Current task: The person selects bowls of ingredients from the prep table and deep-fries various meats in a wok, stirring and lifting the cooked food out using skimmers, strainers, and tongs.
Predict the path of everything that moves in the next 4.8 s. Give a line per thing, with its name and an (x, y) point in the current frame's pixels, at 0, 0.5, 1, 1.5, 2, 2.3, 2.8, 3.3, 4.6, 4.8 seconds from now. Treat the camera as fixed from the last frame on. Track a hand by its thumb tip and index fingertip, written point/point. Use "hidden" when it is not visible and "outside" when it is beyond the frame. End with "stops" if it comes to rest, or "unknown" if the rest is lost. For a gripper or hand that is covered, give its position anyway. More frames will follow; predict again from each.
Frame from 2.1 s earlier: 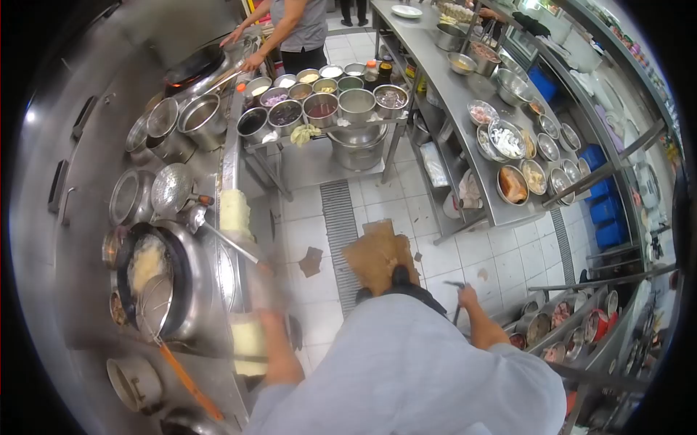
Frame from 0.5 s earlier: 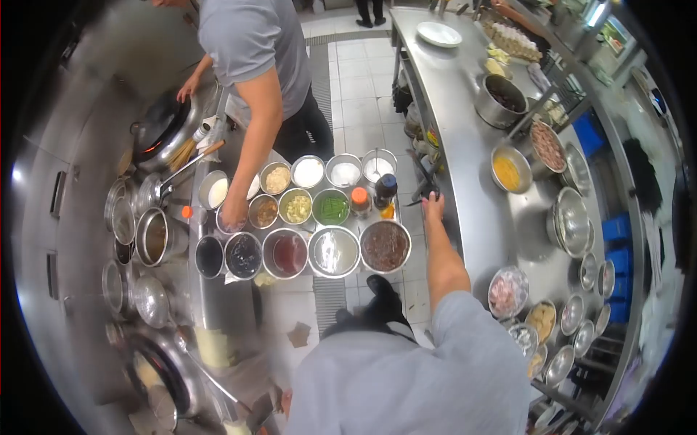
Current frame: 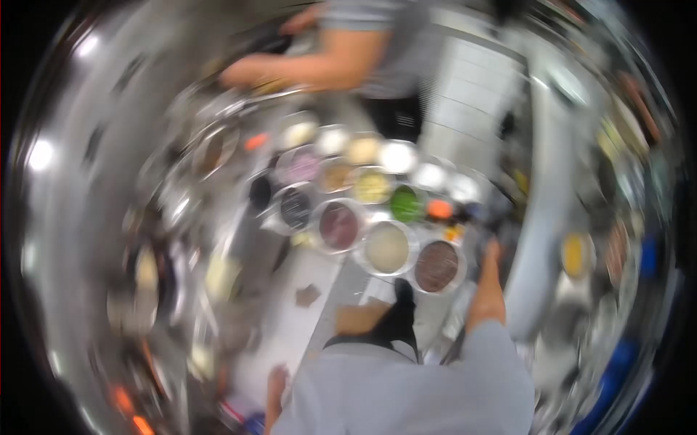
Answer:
mesh strainer with wooden handle: (137, 324) (137, 324) (137, 324) (137, 324) (139, 325) (129, 328) (125, 317) (123, 314) (133, 332) (132, 331)
long metal wok spatula: (178, 348) (178, 348) (178, 348) (178, 348) (165, 368) (172, 376) (151, 337) (145, 319) (160, 351) (174, 373)
batch of pale fried meat pieces: (148, 270) (148, 270) (148, 270) (148, 270) (148, 270) (148, 270) (148, 270) (148, 270) (132, 319) (128, 324)
left hand: (286, 367)/(287, 363) (279, 416)/(276, 411) (236, 408)/(233, 404) (173, 394)/(169, 390) (150, 375)/(141, 366) (132, 374)/(126, 363) (127, 367)/(123, 354) (131, 363)/(129, 352) (143, 370)/(148, 363) (151, 389)/(154, 382)
right hand: (487, 232)/(483, 234) (354, 318)/(356, 315) (209, 340)/(207, 336) (202, 368)/(210, 370) (188, 383)/(190, 380) (212, 411)/(216, 404) (191, 375)/(187, 365) (162, 340)/(160, 329) (186, 383)/(184, 371) (191, 396)/(192, 384)

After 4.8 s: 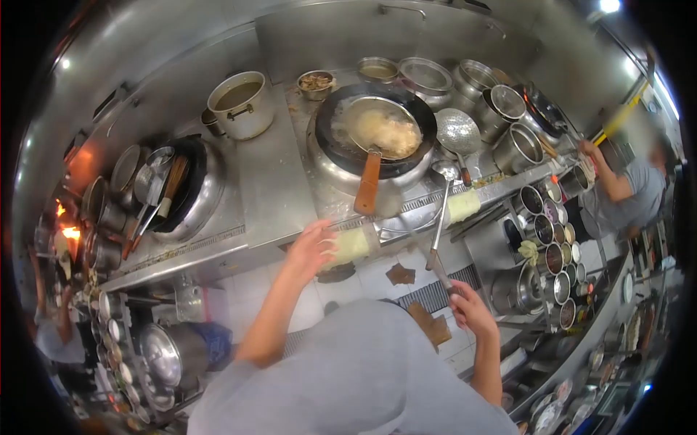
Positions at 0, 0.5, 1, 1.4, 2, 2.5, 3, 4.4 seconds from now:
mesh strainer with wooden handle: (376, 141) (376, 141) (401, 141) (399, 123) (386, 104) (375, 138) (411, 141) hidden
long metal wok spatula: (417, 247) (370, 240) stops
long metal ladle: (442, 215) (442, 214) (457, 201) (444, 141) (437, 142) (397, 156) (492, 224) outside
batch of pale fried meat pieces: (390, 134) (390, 134) (417, 134) (420, 115) (395, 91) (381, 111) (562, 199) outside
left hand: (319, 225)/(332, 221) (331, 204)/(343, 199) (391, 179)/(396, 181) (393, 198)/(390, 183) (379, 188)/(378, 175) (359, 193)/(363, 183) (375, 188)/(383, 192) (552, 281)/(549, 277)
right hand: (453, 293)/(451, 279) (420, 250)/(427, 238) (455, 246)/(453, 244) (455, 194)/(462, 181) (433, 186)/(440, 172) (415, 179)/(410, 181) (517, 305)/(512, 308) outside

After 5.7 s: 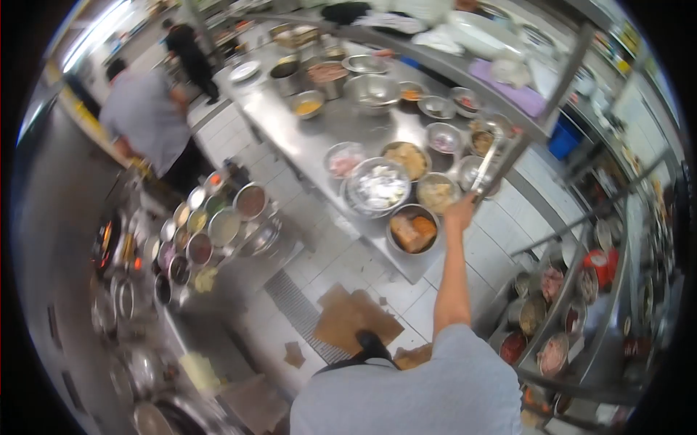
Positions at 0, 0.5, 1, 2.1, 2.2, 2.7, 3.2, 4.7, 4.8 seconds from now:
mesh strainer with wooden handle: (150, 420) outside outside outside outside outside outside stops
long metal ladle: (484, 169) (284, 288) outside outside outside outside outside outside outside
right hand: (454, 200)/(475, 191) (292, 343)/(292, 312) outside outside outside outside outside outside outside

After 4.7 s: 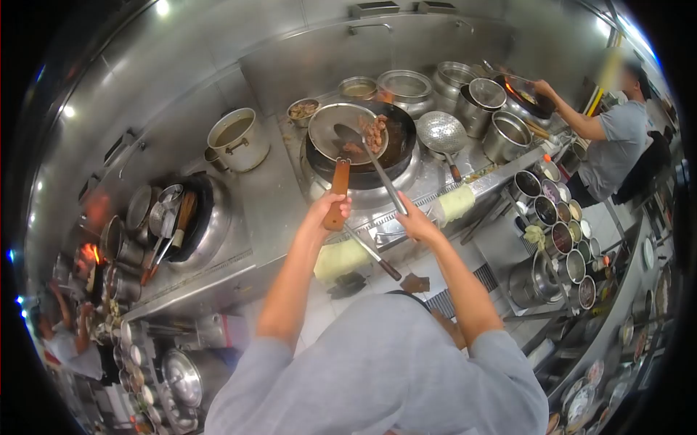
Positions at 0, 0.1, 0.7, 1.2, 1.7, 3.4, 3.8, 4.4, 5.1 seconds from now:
mesh strainer with wooden handle: (344, 148) (349, 153) (342, 149) (352, 118) (344, 105) (356, 164) stops
long metal ladle: (380, 172) (378, 166) (388, 170) (400, 165) (405, 160) (433, 214) stops
batch of reddish meat pieces: (374, 134) (377, 138) (368, 150) (372, 147) (372, 147) hidden hidden hidden hidden
left hand: (343, 194)/(343, 192) (345, 196)/(345, 194) (346, 198)/(343, 189) (336, 196)/(331, 172) (324, 180)/(321, 156) (301, 253)/(294, 248) (348, 281)/(348, 273) (357, 300)/(357, 297) (375, 320)/(375, 317)
right hand: (397, 212)/(401, 188) (394, 207)/(399, 184) (403, 211)/(408, 190) (406, 196)/(413, 179) (413, 198)/(421, 177) (440, 260)/(441, 257) (441, 383)/(440, 383) (523, 420)/(534, 429) (558, 430)/(555, 431)

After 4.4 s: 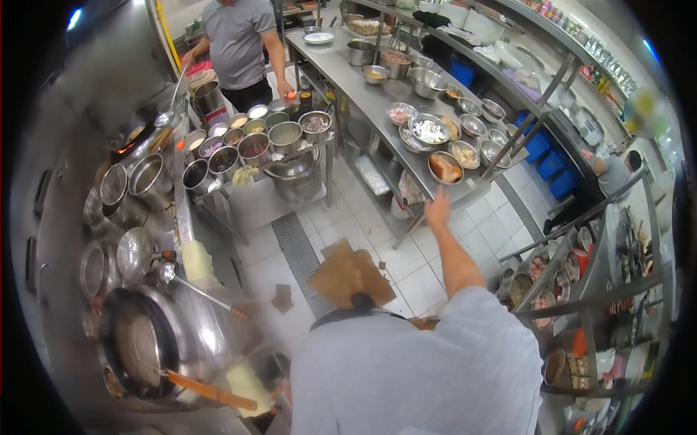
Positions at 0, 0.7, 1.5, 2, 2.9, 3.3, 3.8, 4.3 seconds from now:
mesh strainer with wooden handle: (153, 363) (153, 363) (154, 364) (151, 381) (154, 370) (152, 367) (155, 369) (145, 373)
browned pork belly block: (442, 169) (442, 164) (183, 289) (126, 309) hidden hidden hidden hidden
browned pork belly block: hidden (446, 171) (446, 171) (446, 171) (446, 171) (444, 169) (444, 167) (386, 186)
left hand: (287, 374)/(286, 371) (305, 360)/(303, 358) (218, 397)/(191, 401) (215, 430)/(192, 424) (241, 422)/(238, 412) (230, 416)/(231, 406) (232, 413)/(233, 406) (217, 423)/(212, 421)
right hand: (428, 200)/(441, 185) (450, 153)/(450, 155) (182, 273)/(183, 265) (116, 305)/(120, 296) (433, 204)/(441, 192) (452, 174)/(440, 160) (447, 171)/(447, 159) (383, 191)/(386, 167)

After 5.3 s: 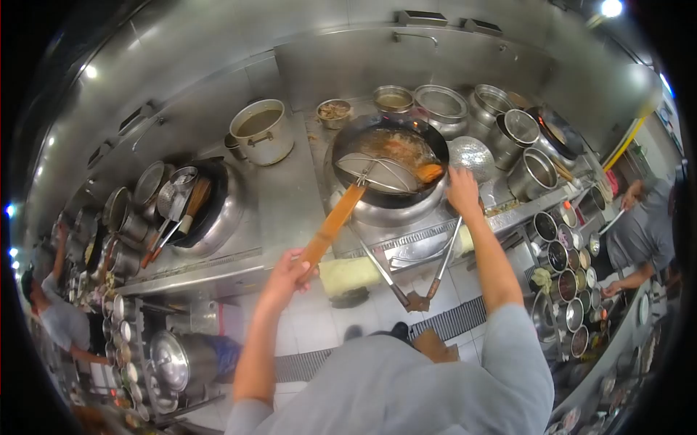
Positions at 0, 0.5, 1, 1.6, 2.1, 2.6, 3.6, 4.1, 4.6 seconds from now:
mesh strainer with wooden handle: (368, 178) (374, 171) (376, 180) (362, 172) (369, 170) (374, 163) (374, 163) hidden hidden
left hand: (307, 260)/(307, 250) (335, 252)/(324, 234) (342, 274)/(335, 261) (277, 242)/(280, 237) (267, 235)/(284, 236) (210, 316)/(211, 309) (110, 319)/(108, 316) (116, 289)/(113, 284) (142, 227)/(142, 228)
right hand: (449, 185)/(453, 164) (469, 371)/(484, 362) (457, 387)/(464, 379) (435, 428)/(437, 425) (389, 396)/(395, 388) (283, 319)/(282, 306) (139, 208)/(138, 202) (149, 187)/(151, 185) (142, 217)/(142, 216)

